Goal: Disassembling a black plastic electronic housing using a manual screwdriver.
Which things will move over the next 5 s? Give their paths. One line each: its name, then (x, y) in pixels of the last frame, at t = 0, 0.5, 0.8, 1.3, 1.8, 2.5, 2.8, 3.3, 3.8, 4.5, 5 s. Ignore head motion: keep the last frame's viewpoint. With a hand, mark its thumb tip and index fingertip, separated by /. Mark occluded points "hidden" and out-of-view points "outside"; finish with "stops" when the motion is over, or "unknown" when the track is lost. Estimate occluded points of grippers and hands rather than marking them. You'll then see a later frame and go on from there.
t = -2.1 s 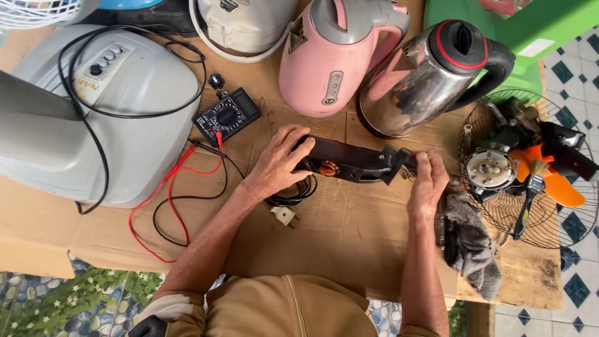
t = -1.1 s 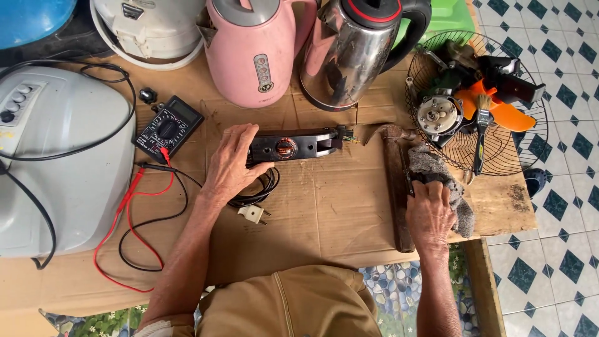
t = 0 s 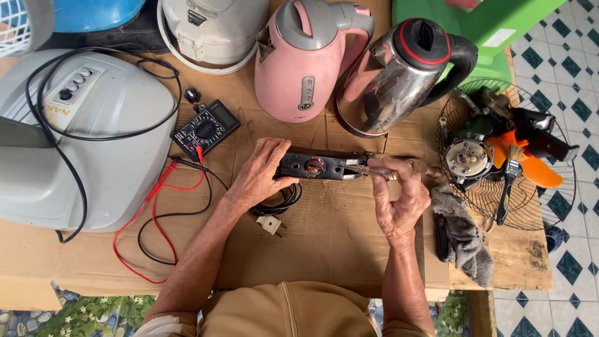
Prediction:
thin clear-handled tester screwdriver: (373, 171) (373, 175) (360, 191) (364, 188) (356, 185) (359, 185) (359, 183) (364, 181) (361, 180) (365, 182) (360, 180)
left hand: (295, 179)/(290, 141) (296, 178)/(290, 140) (297, 179)/(291, 142) (303, 184)/(300, 144) (304, 186)/(303, 148) (304, 184)/(307, 151) (302, 183)/(305, 147) (302, 183)/(304, 148) (303, 183)/(303, 148) (307, 185)/(309, 154) (305, 184)/(309, 154)
right hand: (375, 172)/(385, 160) (371, 178)/(381, 171) (356, 191)/(366, 191) (369, 195)/(375, 197) (375, 194)/(375, 192) (377, 193)/(372, 183) (380, 198)/(374, 192) (369, 189)/(377, 189) (367, 185)/(372, 184) (373, 182)/(378, 193) (369, 186)/(375, 192)

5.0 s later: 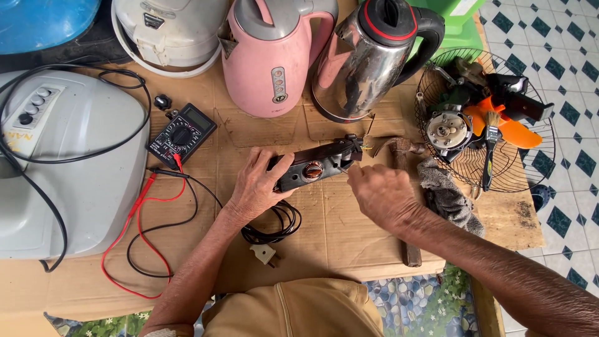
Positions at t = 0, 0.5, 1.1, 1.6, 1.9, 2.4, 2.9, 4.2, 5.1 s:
thin clear-handled tester screwdriver: (348, 172) (344, 178) hidden (309, 191) (373, 178) (410, 188) (383, 182) stops
black-handled screwdriver: (430, 198) (430, 198) (430, 198) (430, 198) (430, 198) (430, 198) (433, 197) (364, 186) (347, 181)
left hand: (293, 183)/(293, 153) (293, 184)/(292, 154) (291, 180)/(287, 151) (290, 183)/(286, 151) (290, 180)/(283, 148) (288, 175)/(281, 148) (290, 176)/(283, 149) stops
right hand: (357, 178)/(364, 183) (354, 181)/(363, 181) (362, 188)/(358, 189) (355, 178)/(359, 175) (372, 168)/(368, 162) (371, 192)/(380, 182) (429, 207)/(442, 203) (371, 197)/(373, 184) (362, 191)/(361, 185)

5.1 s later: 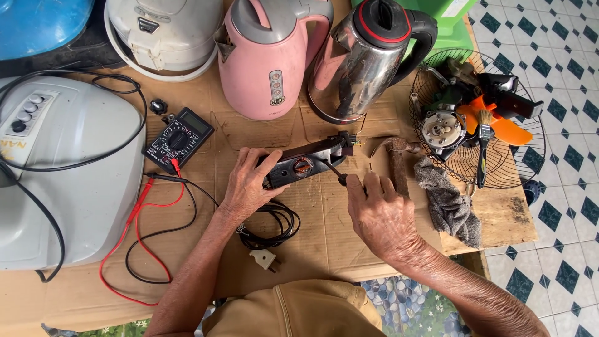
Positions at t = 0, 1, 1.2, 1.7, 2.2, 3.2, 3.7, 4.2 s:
black-handled screwdriver: (343, 179) (354, 178) (351, 176) (354, 171) (347, 169) (334, 162) (335, 167) (346, 168)
right hand: (357, 189)/(355, 183) (359, 191)/(371, 192) (366, 193)/(374, 188) (356, 185)/(371, 173) (363, 179)/(364, 170) (357, 167)/(357, 166) (360, 174)/(356, 159) (362, 181)/(368, 175)

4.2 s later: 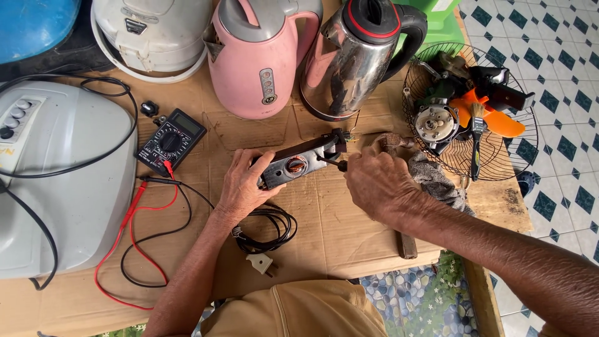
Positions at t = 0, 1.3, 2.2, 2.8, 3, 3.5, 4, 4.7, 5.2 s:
black-handled screwdriver: (343, 166) (318, 159) (329, 162) (338, 164) (337, 163) (341, 157) (340, 159) (329, 160) (342, 165)
right hand: (359, 179)/(365, 172) (341, 169)/(348, 167) (337, 157)/(332, 156) (353, 165)/(358, 163) (352, 163)/(355, 162) (358, 157)/(358, 153) (349, 162)/(363, 163) (361, 158)/(357, 152) (352, 171)/(361, 160)

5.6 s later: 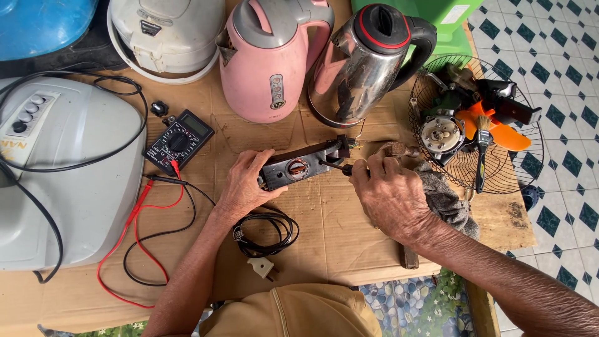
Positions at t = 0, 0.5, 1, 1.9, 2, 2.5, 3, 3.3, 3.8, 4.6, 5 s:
black-handled screwdriver: (347, 170) (343, 183) (348, 176) (334, 171) (333, 170) (340, 169) (332, 169) (340, 172) (334, 168) (350, 171) (331, 168)
right hand: (358, 174)/(369, 165) (358, 194)/(362, 188) (354, 186)/(371, 189) (362, 182)/(358, 173) (354, 177)/(354, 178) (357, 174)/(367, 168) (361, 172)/(355, 165) (362, 176)/(358, 165) (359, 173)/(355, 171) (352, 177)/(371, 173) (345, 171)/(352, 172)

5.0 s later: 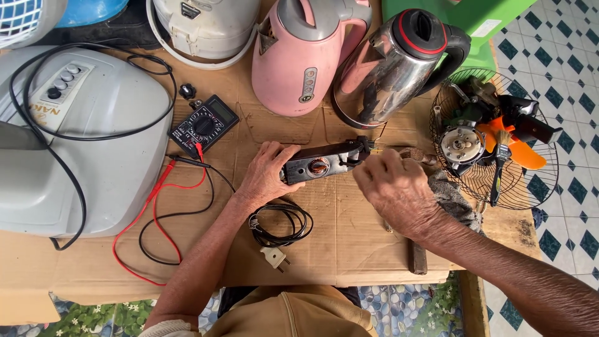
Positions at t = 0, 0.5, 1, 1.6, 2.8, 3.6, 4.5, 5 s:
black-handled screwdriver: (354, 166) (361, 175) (338, 179) (323, 181) (299, 174) (305, 176) (332, 191) (332, 194)
right hand: (368, 170)/(375, 171) (368, 179)/(379, 171) (343, 183)/(353, 177) (342, 187)/(341, 183) (332, 174)/(324, 177) (338, 185)/(330, 186) (339, 201)/(343, 191) (337, 206)/(337, 193)

